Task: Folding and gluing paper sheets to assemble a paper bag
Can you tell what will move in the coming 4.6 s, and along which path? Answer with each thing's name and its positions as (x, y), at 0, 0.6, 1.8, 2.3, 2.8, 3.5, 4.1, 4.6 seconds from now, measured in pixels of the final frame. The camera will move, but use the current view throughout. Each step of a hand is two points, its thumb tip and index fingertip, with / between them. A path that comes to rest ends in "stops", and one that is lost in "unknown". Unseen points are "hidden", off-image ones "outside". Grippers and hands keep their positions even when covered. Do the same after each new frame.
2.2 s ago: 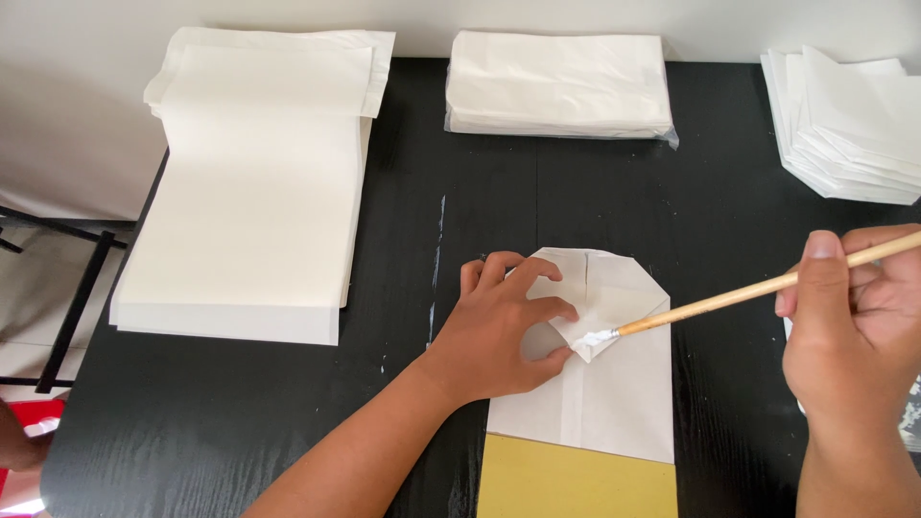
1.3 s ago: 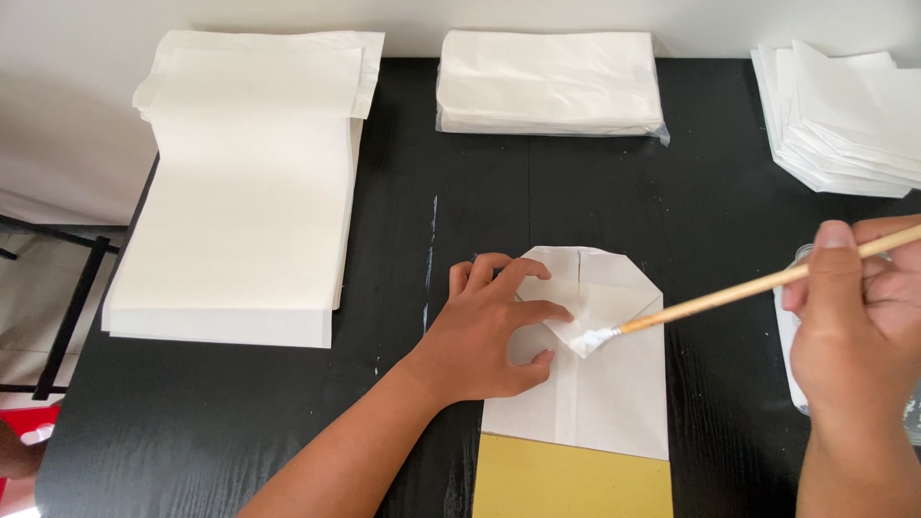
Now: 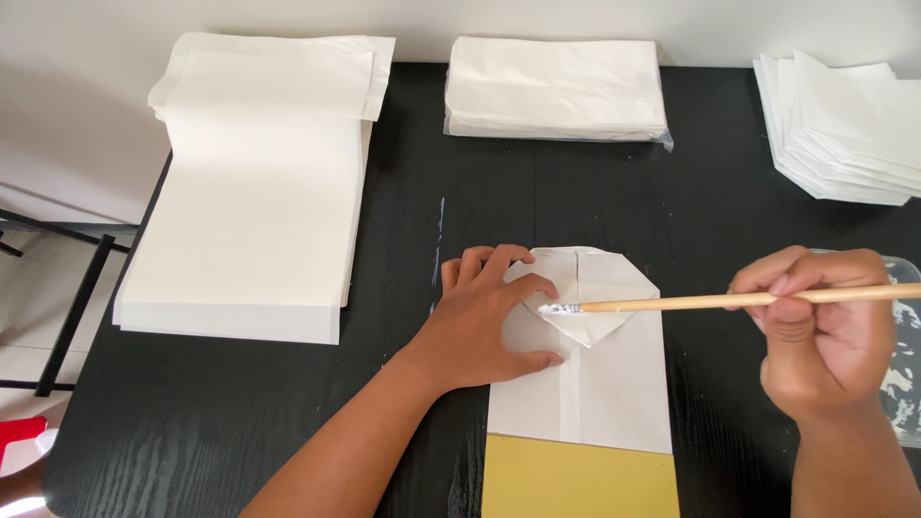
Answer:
wooden glue brush: (734, 299) (752, 314) (770, 298) (765, 271) (767, 273) (774, 275) (783, 265) (794, 267)
left hand: (557, 363)/(553, 306) (557, 365)/(553, 304) (556, 361)/(568, 328) (554, 361)/(572, 333) stops
right hand: (782, 297)/(790, 288) (815, 305)/(814, 298) (909, 241)/(882, 268) (799, 220)/(796, 242) (818, 220)/(819, 239) (832, 219)/(826, 241) (814, 221)/(808, 243) (870, 210)/(858, 234)

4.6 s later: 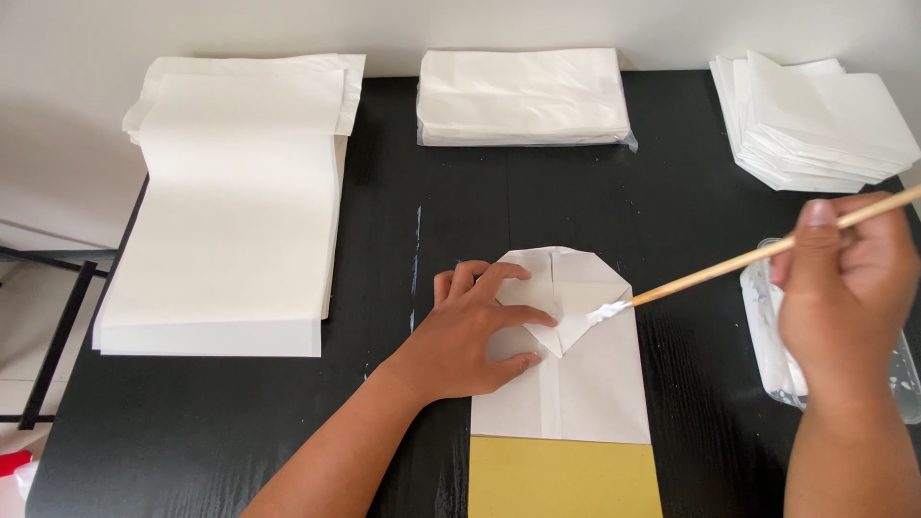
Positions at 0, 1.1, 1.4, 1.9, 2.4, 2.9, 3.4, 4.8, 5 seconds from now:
wooden glue brush: (754, 256) (754, 255) (753, 268) (712, 279) (716, 289) (723, 290) (737, 300) (743, 258) (744, 261)
left hand: (535, 359)/(550, 334) (535, 360)/(549, 334) (534, 362)/(540, 310) (538, 363)/(531, 300) (536, 364)/(530, 300) (538, 365)/(530, 301) (536, 364)/(529, 300) (537, 362)/(544, 317) (537, 362)/(546, 322)
right hand: (817, 199)/(810, 221) (798, 205)/(792, 227) (856, 202)/(836, 227) (744, 263)/(746, 265) (754, 269)/(757, 275) (751, 270)/(757, 280) (774, 271)/(780, 283) (783, 207)/(785, 234) (779, 208)/(781, 238)

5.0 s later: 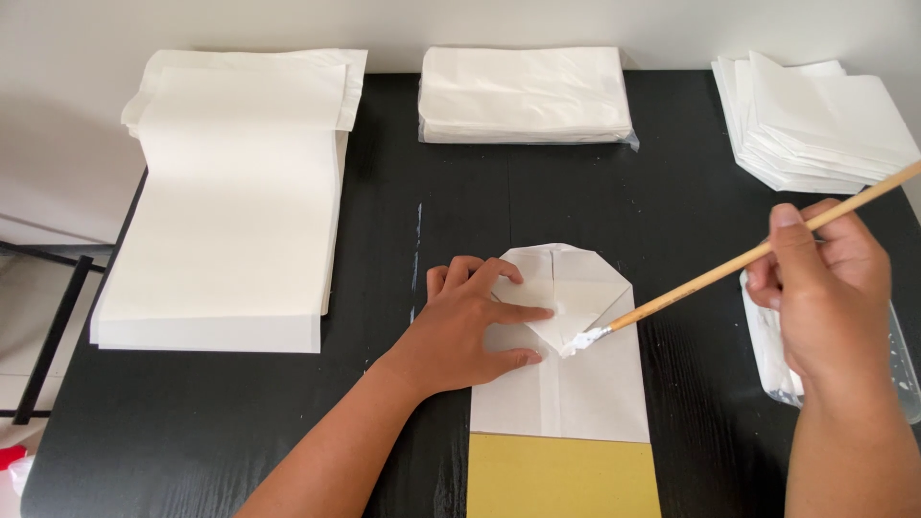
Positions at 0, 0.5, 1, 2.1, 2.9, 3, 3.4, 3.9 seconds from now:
wooden glue brush: (745, 259) (751, 258) (758, 257) outside outside outside (893, 366) (893, 366)
left hand: (538, 359)/(547, 319) (539, 357)/(548, 322) (537, 358)/(549, 324) (523, 337)/(534, 303) (517, 322)/(533, 283) (520, 323)/(533, 281) (515, 322)/(528, 276) (515, 313)/(525, 273)
right hand: (780, 207)/(782, 237) (813, 201)/(811, 234) (825, 199)/(826, 227) outside outside outside outside/(917, 492) (581, 374)/(557, 324)

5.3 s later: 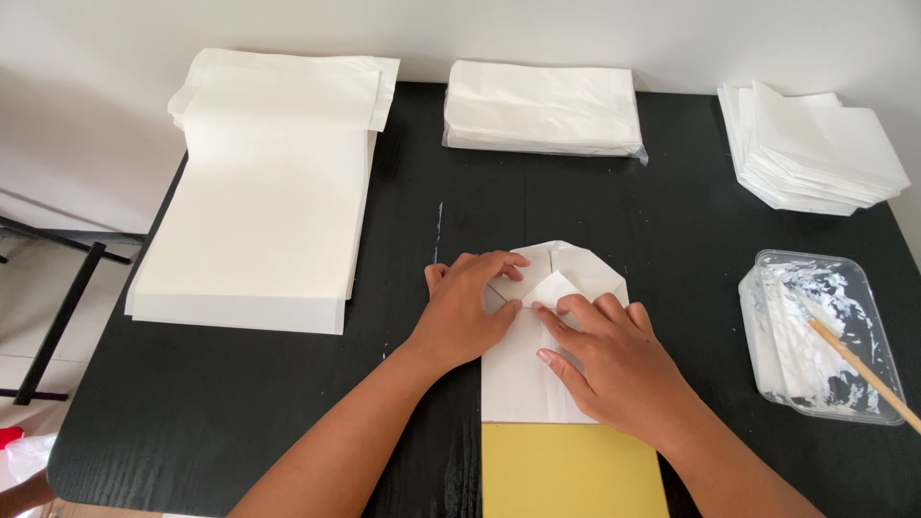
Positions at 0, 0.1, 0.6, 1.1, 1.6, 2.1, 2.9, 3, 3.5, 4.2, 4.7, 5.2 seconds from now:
left hand: (513, 305)/(528, 269) (512, 304)/(527, 270) (510, 309)/(523, 267) (511, 307)/(533, 285) (513, 308)/(540, 293) (510, 309)/(538, 291) (509, 310)/(535, 298) (511, 310)/(532, 300) (512, 316)/(529, 301) (511, 328)/(517, 311) (544, 349)/(543, 306) (533, 336)/(536, 300)
right hand: (547, 357)/(540, 310) (545, 358)/(535, 308) (541, 333)/(536, 308) (577, 303)/(576, 265) (588, 319)/(555, 265) (618, 331)/(578, 277) (603, 328)/(567, 275) (588, 328)/(551, 275) (594, 311)/(561, 257) (592, 315)/(563, 256) (602, 324)/(567, 271) (626, 323)/(592, 280)

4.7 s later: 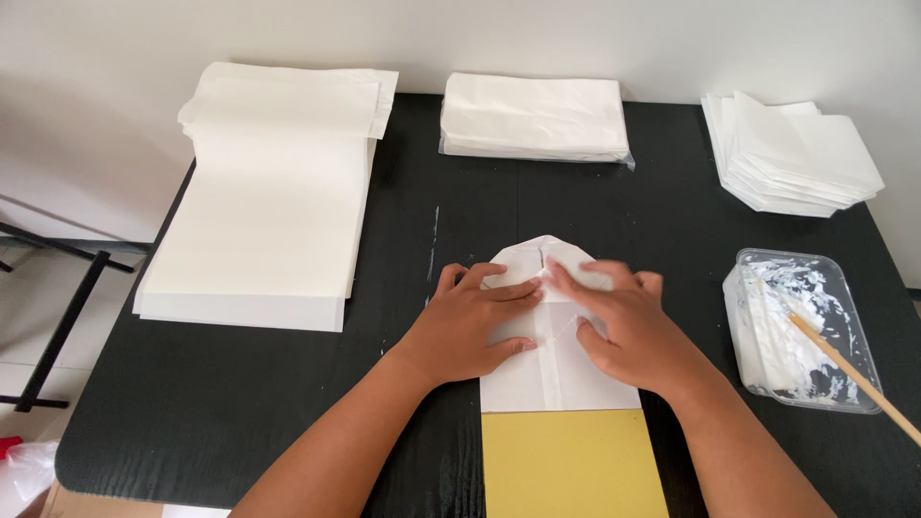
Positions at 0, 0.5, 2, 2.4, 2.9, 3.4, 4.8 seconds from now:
left hand: (535, 345)/(535, 304) (525, 332)/(528, 298) (525, 333)/(533, 306) (512, 325)/(525, 291) (530, 348)/(542, 294) (535, 356)/(542, 308) (534, 362)/(539, 303)
right hand: (591, 321)/(558, 271) (614, 319)/(582, 279) (589, 316)/(559, 267) (584, 318)/(554, 271) (584, 319)/(553, 272) (583, 311)/(557, 266) (549, 339)/(563, 255)

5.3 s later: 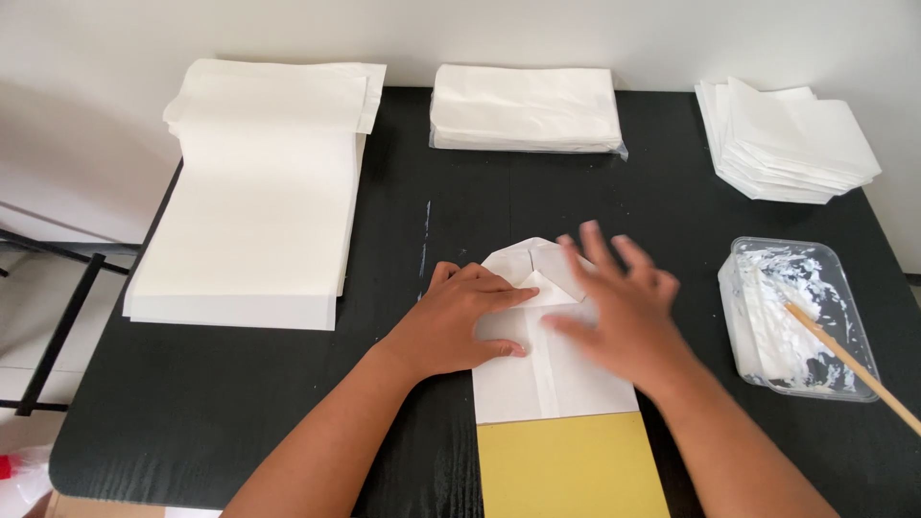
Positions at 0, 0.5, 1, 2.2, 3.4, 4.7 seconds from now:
left hand: (525, 357)/(532, 295) (523, 372)/(529, 290) (521, 381)/(530, 276) (523, 374)/(534, 278) (514, 342)/(516, 252) (509, 380)/(524, 367)
right hand: (552, 320)/(566, 244) (579, 299)/(583, 232) (553, 361)/(523, 310) (581, 305)/(571, 253) (570, 308)/(554, 261) (577, 291)/(570, 291)

